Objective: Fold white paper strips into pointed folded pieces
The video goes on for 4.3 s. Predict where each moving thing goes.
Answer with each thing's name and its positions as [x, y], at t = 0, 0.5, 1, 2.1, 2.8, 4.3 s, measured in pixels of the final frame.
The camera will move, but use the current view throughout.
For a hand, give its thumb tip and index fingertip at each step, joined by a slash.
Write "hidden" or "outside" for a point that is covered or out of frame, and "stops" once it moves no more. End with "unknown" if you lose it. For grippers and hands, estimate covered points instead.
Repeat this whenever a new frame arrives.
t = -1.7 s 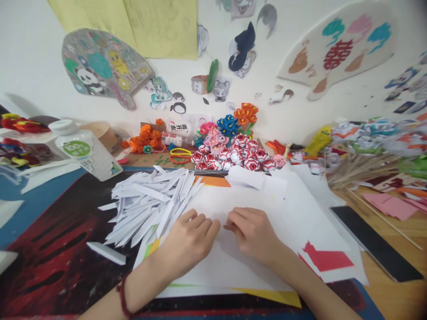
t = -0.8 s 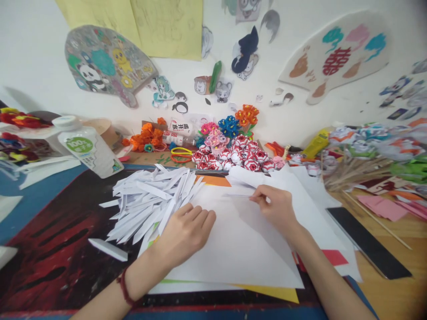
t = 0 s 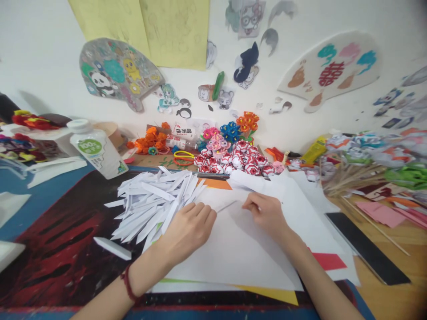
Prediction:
pointed folded white paper piece: [225, 206] [101, 211] stops
white paper strip: [246, 181] [247, 181] [246, 181] [225, 199] [227, 204] [218, 205]
left hand: [210, 216]/[208, 224] [182, 193]/[179, 207] [176, 188]/[172, 198] [209, 210]/[216, 199] [221, 228]/[219, 215] [207, 213]/[206, 220]
right hand: [253, 204]/[248, 210] [256, 188]/[252, 186] [254, 189]/[254, 183] [236, 208]/[232, 207] [242, 206]/[234, 202] [227, 212]/[227, 219]

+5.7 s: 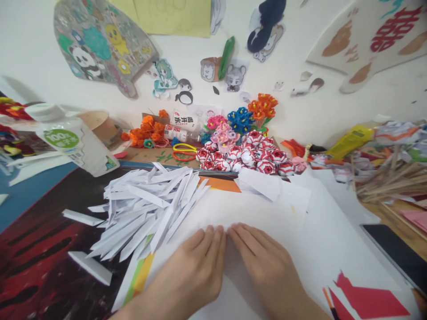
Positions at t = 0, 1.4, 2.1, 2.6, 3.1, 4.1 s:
white paper strip: [225, 230] [226, 230] [225, 228] [225, 228] [230, 232] [226, 254]
left hand: [216, 257]/[227, 236] [214, 238]/[221, 230] [214, 234]/[217, 232] [214, 235]/[220, 228] [217, 242]/[228, 230] [227, 236]/[219, 249]
right hand: [247, 241]/[233, 232] [234, 235]/[232, 227] [234, 232]/[232, 226] [235, 232]/[231, 226] [234, 233]/[235, 233] [230, 242]/[235, 252]

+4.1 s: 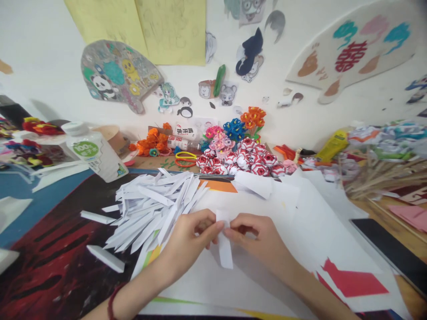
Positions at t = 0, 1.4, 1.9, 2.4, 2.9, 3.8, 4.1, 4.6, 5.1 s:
white paper strip: [223, 240] [227, 264] [230, 269] [228, 270] [227, 268] [226, 260] [226, 260] [226, 261] [226, 267]
left hand: [224, 224]/[217, 236] [226, 222]/[221, 241] [227, 226]/[217, 247] [225, 227]/[223, 232] [224, 227]/[229, 219] [226, 230]/[225, 224] [226, 229]/[224, 224] [224, 229]/[224, 225] [225, 227]/[221, 232]
right hand: [227, 230]/[231, 239] [229, 235]/[234, 248] [230, 237]/[235, 252] [228, 237]/[236, 253] [227, 237]/[235, 253] [229, 232]/[236, 244] [229, 233]/[235, 246] [230, 233]/[235, 247] [226, 237]/[233, 252]

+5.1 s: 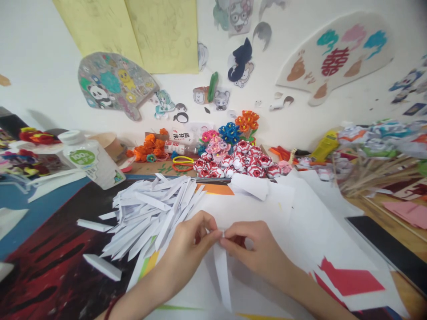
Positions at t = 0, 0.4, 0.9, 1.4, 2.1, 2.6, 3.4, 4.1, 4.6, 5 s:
white paper strip: [222, 269] [218, 271] [213, 275] [212, 275] [210, 275] [210, 276] [220, 277] [220, 268] [226, 258] [231, 239]
left hand: [221, 230]/[217, 235] [218, 229]/[214, 238] [217, 229]/[213, 238] [214, 230]/[212, 238] [215, 232]/[213, 239] [216, 234]/[213, 240] [219, 227]/[216, 242] [222, 227]/[216, 246] [227, 233]/[219, 252] [231, 241]/[223, 256]
right hand: [222, 240]/[228, 254] [217, 248]/[225, 260] [218, 254]/[223, 264] [221, 253]/[223, 265] [222, 257]/[223, 267] [219, 239]/[224, 260] [221, 236]/[230, 256] [225, 228]/[232, 250] [229, 221]/[240, 244] [238, 212]/[245, 233]

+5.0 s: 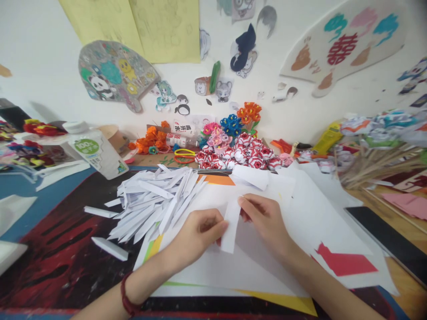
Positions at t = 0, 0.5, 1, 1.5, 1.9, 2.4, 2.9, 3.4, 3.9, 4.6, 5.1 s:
white paper strip: [232, 223] [237, 209] [235, 203] [222, 224] [231, 227] [227, 237] [229, 231] [230, 235] [232, 236] [234, 238] [235, 240]
left hand: [232, 224]/[224, 238] [230, 223]/[225, 237] [228, 217]/[222, 236] [218, 208]/[214, 214] [211, 210]/[205, 224] [210, 216]/[210, 223] [215, 205]/[211, 213] [223, 213]/[216, 219] [222, 214]/[215, 221] [222, 215]/[218, 217] [217, 212]/[216, 222]
right hand: [239, 198]/[245, 218] [249, 189]/[251, 205] [239, 198]/[224, 192] [220, 226]/[218, 222] [222, 216]/[229, 227] [220, 224]/[227, 234] [223, 219]/[225, 230] [222, 220]/[234, 234] [221, 222]/[234, 236] [223, 221]/[246, 233] [223, 225]/[246, 237]

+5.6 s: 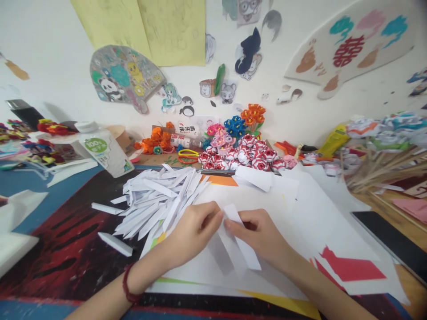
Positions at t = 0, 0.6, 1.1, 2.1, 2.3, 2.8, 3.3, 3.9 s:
white paper strip: [239, 238] [241, 236] [234, 223] [242, 206] [238, 202] [234, 192] [234, 192] [231, 195]
left hand: [222, 213]/[216, 228] [224, 214]/[216, 229] [217, 201]/[213, 210] [229, 218]/[216, 231] [226, 214]/[212, 226] [225, 210]/[215, 223] [219, 220]/[229, 211] [216, 217]/[224, 219]
right hand: [227, 221]/[250, 234] [229, 217]/[244, 235] [240, 199]/[233, 217] [226, 221]/[229, 225] [229, 218]/[233, 226] [229, 212]/[229, 219] [234, 207]/[239, 218] [230, 212]/[238, 224]

